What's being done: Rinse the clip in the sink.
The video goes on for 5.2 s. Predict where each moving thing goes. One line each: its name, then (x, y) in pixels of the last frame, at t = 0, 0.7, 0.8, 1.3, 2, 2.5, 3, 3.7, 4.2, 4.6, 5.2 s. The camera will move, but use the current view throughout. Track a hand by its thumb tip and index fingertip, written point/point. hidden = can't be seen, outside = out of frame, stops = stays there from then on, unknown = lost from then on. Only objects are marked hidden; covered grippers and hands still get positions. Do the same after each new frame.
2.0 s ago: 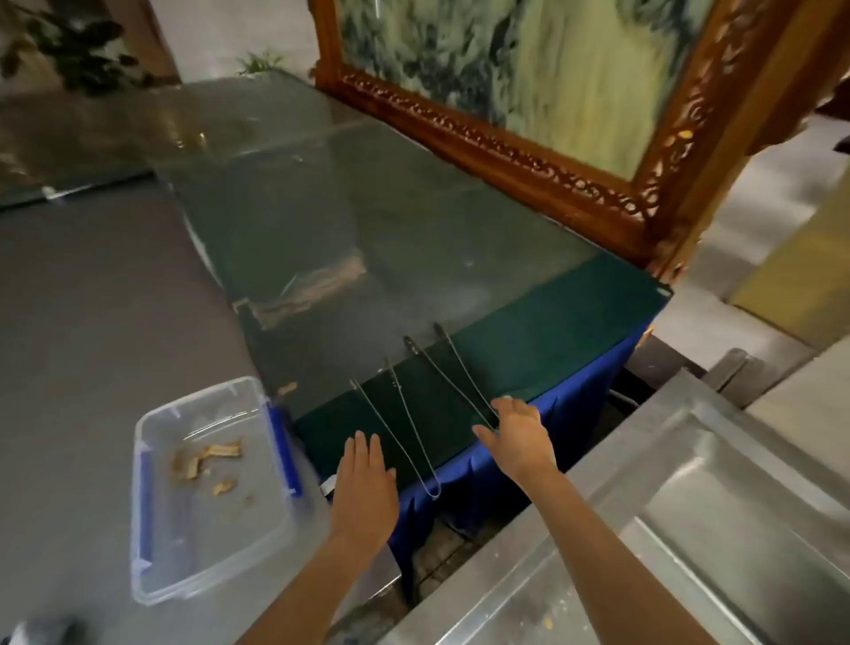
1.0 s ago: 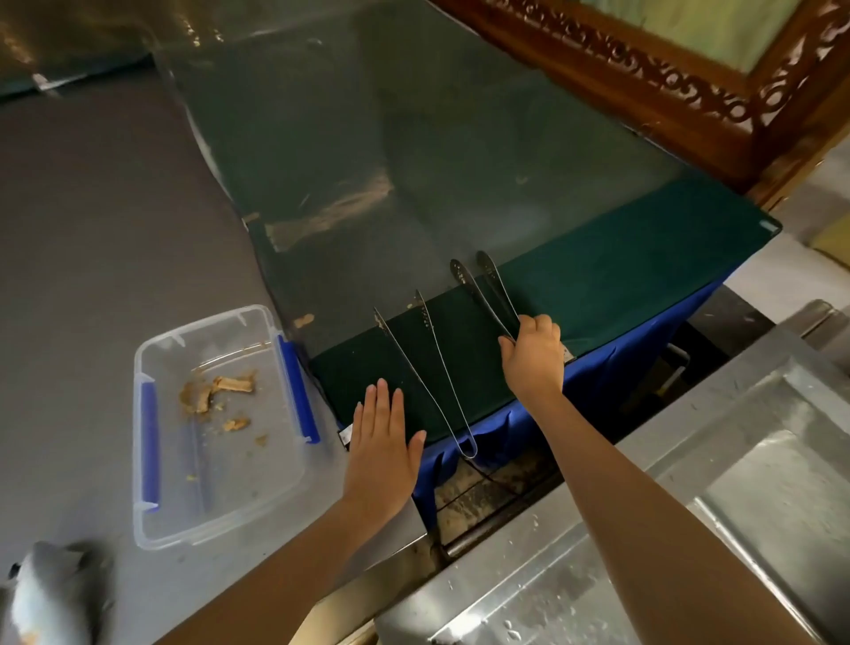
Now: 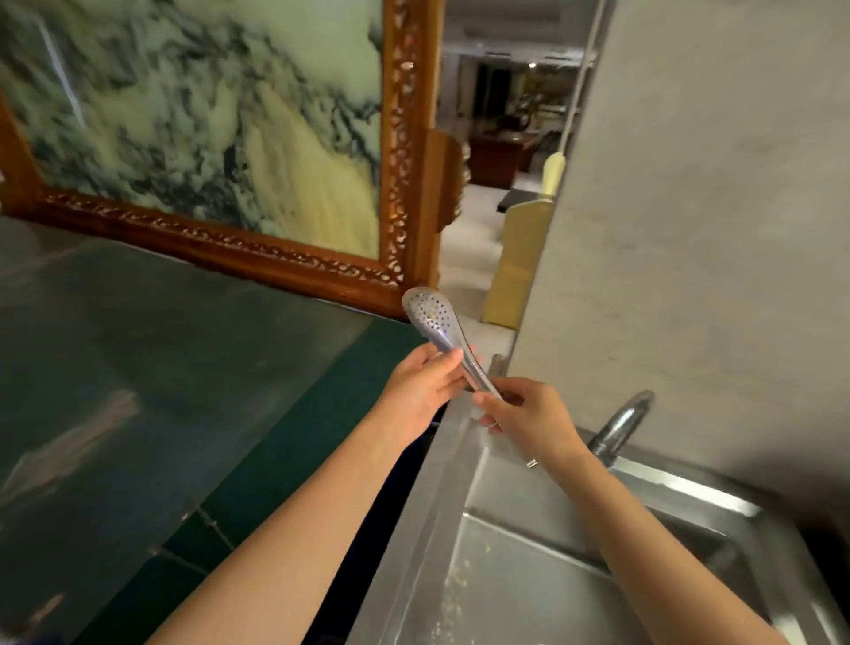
steel tongs with perforated tips: (473, 374) (611, 491) (592, 499) (565, 532) (560, 553) (564, 556) (564, 555) (563, 556) (572, 554) (570, 542) (563, 535)
left hand: (460, 355)/(465, 348) (595, 453)/(599, 441) (579, 463)/(582, 453) (561, 504)/(562, 499) (561, 531)/(564, 523) (565, 533)/(567, 528) (566, 534)/(568, 528) (565, 532)/(568, 529) (574, 531)/(579, 526) (572, 522)/(575, 513) (567, 519)/(569, 506)
right hand: (477, 395)/(474, 396) (625, 506)/(623, 529) (633, 504)/(627, 520) (605, 484)/(608, 459) (591, 475)/(584, 453) (590, 474)/(587, 464) (594, 478)/(595, 476) (589, 472)/(589, 460) (602, 482)/(593, 472) (582, 480)/(575, 466) (552, 499)/(557, 485)

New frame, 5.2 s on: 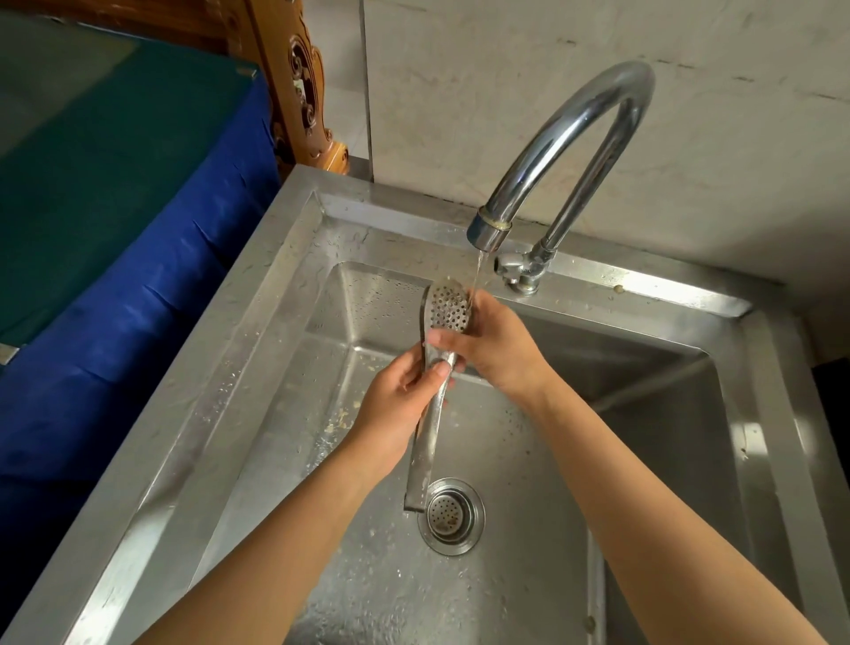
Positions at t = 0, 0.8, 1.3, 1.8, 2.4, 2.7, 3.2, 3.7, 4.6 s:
steel tongs with perforated tips: (433, 396) (433, 415) (433, 401) (423, 361) (407, 365) (421, 384) (415, 361) (428, 370) (434, 368)
left hand: (449, 365)/(456, 344) (461, 385)/(461, 364) (437, 399)/(459, 419) (401, 378)/(405, 404) (388, 390)/(389, 405) (425, 415)/(400, 419) (428, 394)/(398, 425) (442, 404)/(408, 437) (446, 408)/(414, 437)
right hand: (426, 336)/(436, 313) (439, 315)/(439, 324) (478, 256)/(461, 293) (461, 301)/(467, 291) (444, 300)/(449, 275) (452, 276)/(433, 304) (415, 310)/(420, 271) (463, 266)/(435, 297) (434, 281)/(454, 283)

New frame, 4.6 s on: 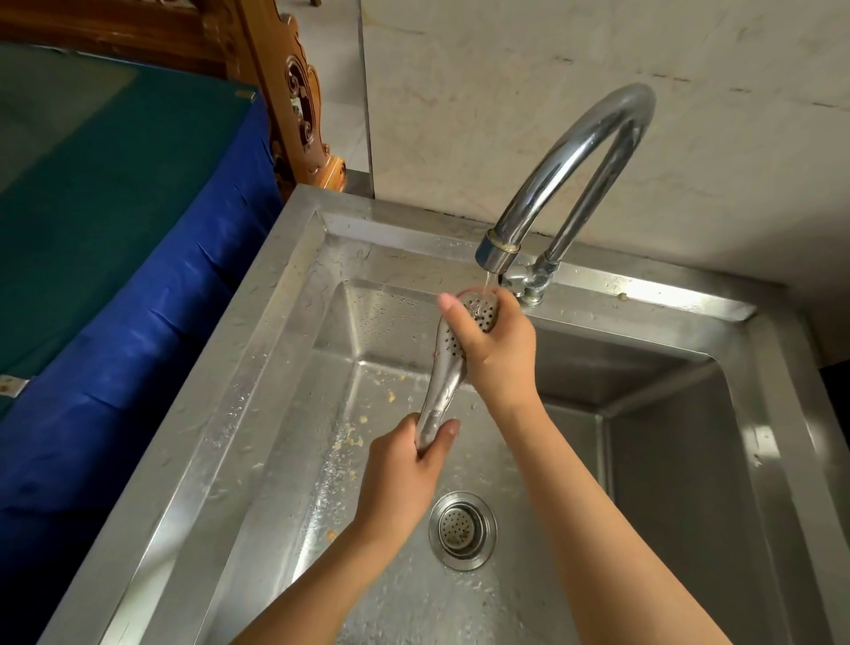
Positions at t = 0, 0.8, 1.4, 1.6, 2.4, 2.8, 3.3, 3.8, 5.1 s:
steel tongs with perforated tips: (444, 386) (443, 404) (466, 349) (479, 359) (488, 360) (471, 338) (495, 319) (472, 332) (433, 612)
left hand: (456, 425)/(426, 456) (438, 391)/(443, 455) (451, 279)/(445, 265) (462, 260)/(485, 261) (464, 248)/(501, 293) (459, 250)/(488, 261) (496, 251)/(508, 284) (420, 317)/(438, 306) (253, 564)/(218, 500)
right hand: (441, 299)/(460, 299) (478, 287)/(443, 327) (445, 339)/(456, 331) (462, 363)/(478, 316) (465, 378)/(475, 406) (456, 364)/(477, 378) (486, 337)/(481, 346) (470, 369)/(468, 386) (464, 638)/(458, 603)

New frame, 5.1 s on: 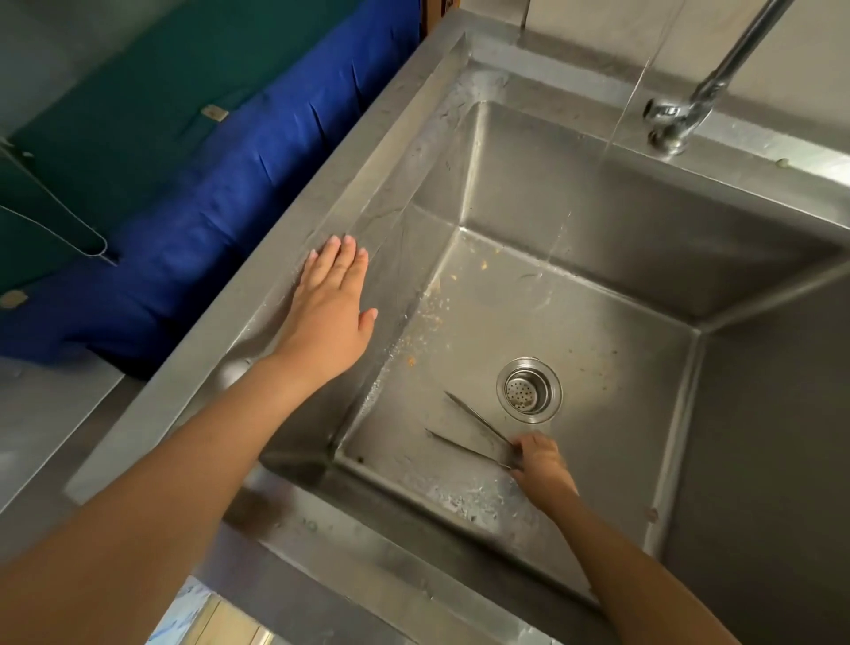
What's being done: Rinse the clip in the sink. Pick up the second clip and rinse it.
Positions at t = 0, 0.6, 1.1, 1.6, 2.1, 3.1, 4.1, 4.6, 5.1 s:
steel tongs with perforated tips: (33, 210) (33, 210) (33, 210) (16, 194) (98, 9) (562, 236) (558, 211) (550, 209) (548, 202)
left hand: (374, 298)/(357, 236) (292, 207)/(314, 212) (21, 207)/outside (12, 202)/(5, 202) outside (585, 195)/(584, 206) (590, 176)/(581, 193) (580, 159)/(583, 180) (556, 128)/(594, 177)
right hand: (514, 466)/(513, 442) (418, 208)/(406, 204) (98, 197)/(133, 186) (35, 218)/(68, 212) (121, 78)/(154, 93) (656, 185)/(641, 204) (612, 97)/(603, 120) (630, 103)/(595, 107) (583, 141)/(596, 83)

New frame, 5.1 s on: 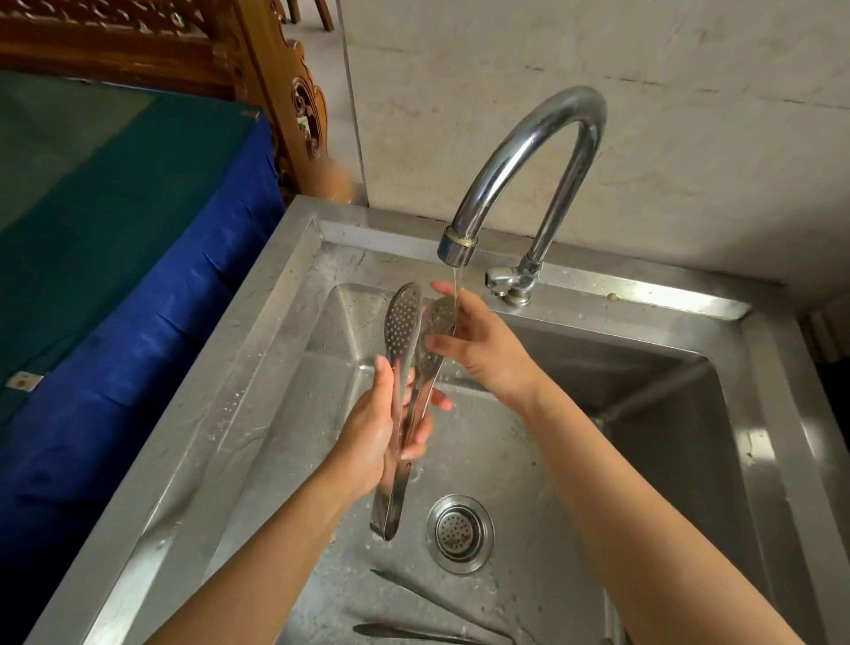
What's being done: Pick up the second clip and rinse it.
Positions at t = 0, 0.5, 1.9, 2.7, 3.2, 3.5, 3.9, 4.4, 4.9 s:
steel tongs with perforated tips: (405, 415) (399, 416) (395, 363) (412, 401) (425, 428) (433, 433) (428, 423) (436, 357) (448, 340)
left hand: (389, 358)/(445, 373) (424, 406)/(438, 404) (383, 362)/(381, 374) (418, 371)/(436, 405) (443, 405)/(460, 437) (457, 409)/(467, 442) (460, 391)/(462, 427) (459, 339)/(468, 364) (437, 345)/(477, 359)
right hand: (427, 343)/(426, 289) (434, 300)/(442, 334) (477, 260)/(430, 273) (449, 285)/(432, 308) (487, 290)/(443, 315) (503, 288)/(452, 327) (471, 305)/(446, 322) (431, 305)/(439, 289) (469, 264)/(458, 281)

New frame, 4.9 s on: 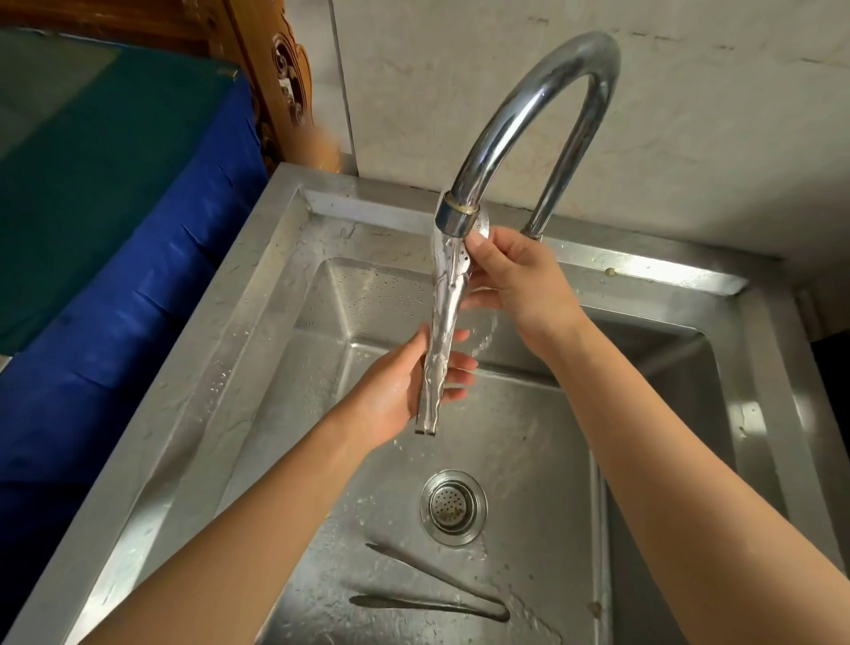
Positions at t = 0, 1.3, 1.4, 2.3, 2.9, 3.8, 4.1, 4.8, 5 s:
steel tongs with perforated tips: (444, 317) (420, 387) (419, 388) (385, 369) (375, 372) (413, 340) (412, 337) (429, 325) (455, 322)
left hand: (432, 322)/(474, 336) (446, 425)/(446, 404) (440, 427)/(446, 407) (376, 400)/(358, 433) (373, 399)/(348, 434) (412, 357)/(400, 363) (411, 359)/(422, 377) (438, 265)/(479, 296) (462, 266)/(488, 282)
right hand: (467, 236)/(455, 254) (448, 262)/(434, 286) (437, 262)/(426, 261) (431, 309)/(430, 279) (412, 296)/(410, 280) (457, 251)/(428, 254) (454, 250)/(417, 243) (458, 215)/(434, 205) (448, 239)/(427, 231)

